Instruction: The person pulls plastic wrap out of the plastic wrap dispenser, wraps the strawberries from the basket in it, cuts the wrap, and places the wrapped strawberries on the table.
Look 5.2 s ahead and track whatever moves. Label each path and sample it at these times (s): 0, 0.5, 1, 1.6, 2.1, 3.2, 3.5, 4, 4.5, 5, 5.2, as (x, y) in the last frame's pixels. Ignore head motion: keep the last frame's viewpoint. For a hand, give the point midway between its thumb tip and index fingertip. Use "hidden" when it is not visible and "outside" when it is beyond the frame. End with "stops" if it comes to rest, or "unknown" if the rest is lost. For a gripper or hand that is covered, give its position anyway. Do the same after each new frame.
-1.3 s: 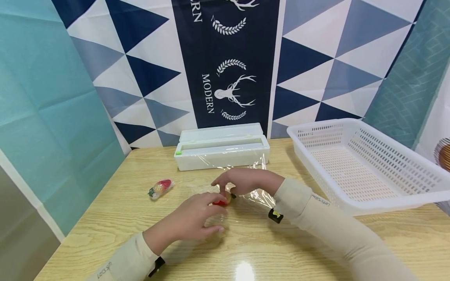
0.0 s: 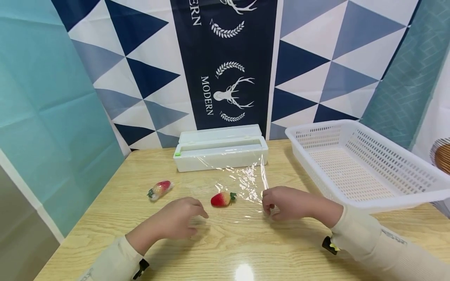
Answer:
left hand: (208, 225) (188, 231) (186, 226) (183, 222) (184, 219) (182, 203) (182, 197) (188, 196) (189, 199) (186, 200) (189, 197)
right hand: (279, 216) (282, 219) (280, 218) (281, 212) (279, 218) (271, 188) (271, 185) (270, 193) (268, 198) (276, 198) (271, 192)

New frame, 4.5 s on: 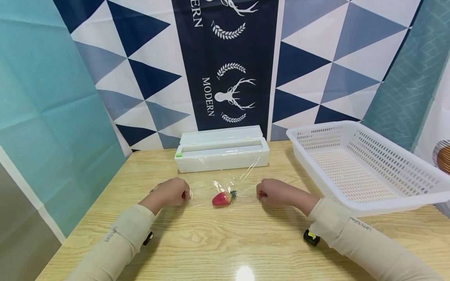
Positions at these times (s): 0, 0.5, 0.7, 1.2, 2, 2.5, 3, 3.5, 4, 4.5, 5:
red strawberry with green leaves: (223, 199) (223, 199) (223, 199) (222, 200) (222, 198) (221, 195) (222, 191) (222, 186) (222, 184) (222, 180) (222, 173)
sheet of clear plastic wrap: (224, 187) (225, 187) (224, 187) (224, 180) (222, 176) (222, 176) (222, 174) (222, 171) (222, 169) stops
left hand: (189, 200) (187, 201) (190, 197) (222, 204) (223, 199) (223, 195) (225, 187) (224, 180) (226, 188) (227, 181) (227, 173)
right hand: (269, 199) (277, 199) (272, 193) (240, 201) (234, 199) (234, 195) (232, 187) (235, 177) (236, 185) (235, 179) (235, 170)

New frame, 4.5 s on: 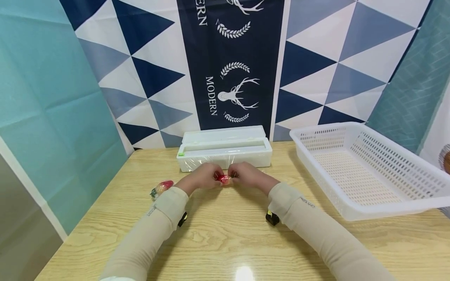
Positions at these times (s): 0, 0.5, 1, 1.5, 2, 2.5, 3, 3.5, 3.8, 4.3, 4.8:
red strawberry with green leaves: (224, 180) (224, 173) (225, 171) (226, 170) (226, 170) (224, 172) stops
sheet of clear plastic wrap: (224, 169) (225, 166) (225, 165) (229, 166) (228, 165) (225, 165) (219, 167) (218, 167) stops
left hand: (229, 181) (229, 173) (229, 170) (227, 170) (229, 170) (227, 171) (206, 174) (198, 171) (194, 170) (191, 168) (189, 154)
right hand: (238, 179) (238, 170) (239, 169) (260, 168) (265, 173) (239, 172) (238, 173) (238, 173) (237, 174) (236, 175) (228, 171)

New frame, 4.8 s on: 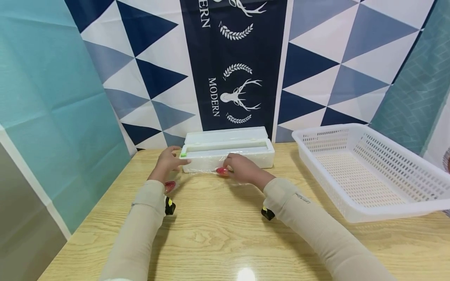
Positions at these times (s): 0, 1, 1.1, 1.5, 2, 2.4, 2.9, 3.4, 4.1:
sheet of clear plastic wrap: (217, 166) (242, 162) stops
green sliding cutter of the wrap dispenser: (183, 155) (184, 157) (183, 158) (181, 158) (182, 157) (188, 157) (193, 155) (198, 154) (202, 154)
right hand: (230, 172) (194, 155) (192, 154) (188, 159) (190, 159) (195, 158) (203, 156) (206, 155) (211, 155)

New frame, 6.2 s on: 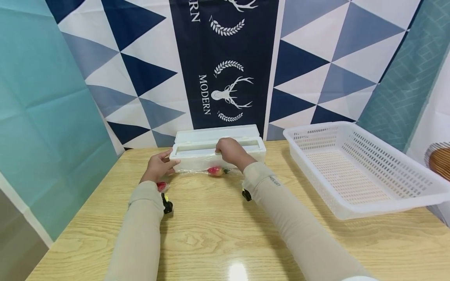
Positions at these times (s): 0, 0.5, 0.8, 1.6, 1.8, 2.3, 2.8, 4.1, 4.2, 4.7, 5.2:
green sliding cutter of the wrap dispenser: (219, 151) (225, 151) (230, 151) (237, 151) (239, 150) (241, 150) (243, 150) (256, 149) (256, 149) (258, 149) (261, 149)
right hand: (227, 152) (232, 151) (238, 151) (245, 150) (246, 150) (248, 149) (250, 149) (262, 148) (263, 148) (267, 148) (269, 150)

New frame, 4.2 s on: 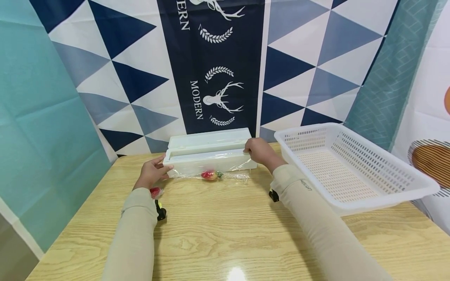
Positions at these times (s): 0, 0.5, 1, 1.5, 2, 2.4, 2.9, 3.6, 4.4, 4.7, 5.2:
red strawberry with green leaves: (210, 176) (210, 176) (210, 176) (210, 176) (210, 176) (210, 176) (215, 175) (218, 185) (224, 199) (225, 199) (222, 195)
sheet of clear plastic wrap: (210, 171) (210, 171) (210, 171) (210, 171) (210, 171) (210, 172) (215, 169) (218, 181) (225, 197) stops
left hand: (176, 160) (175, 160) (177, 159) (174, 163) (180, 157) (210, 178) (218, 177) (222, 189) (229, 197) stops
right hand: (255, 151) (259, 151) (261, 152) (257, 153) (248, 152) (229, 178) (231, 175) (236, 186) (239, 196) stops

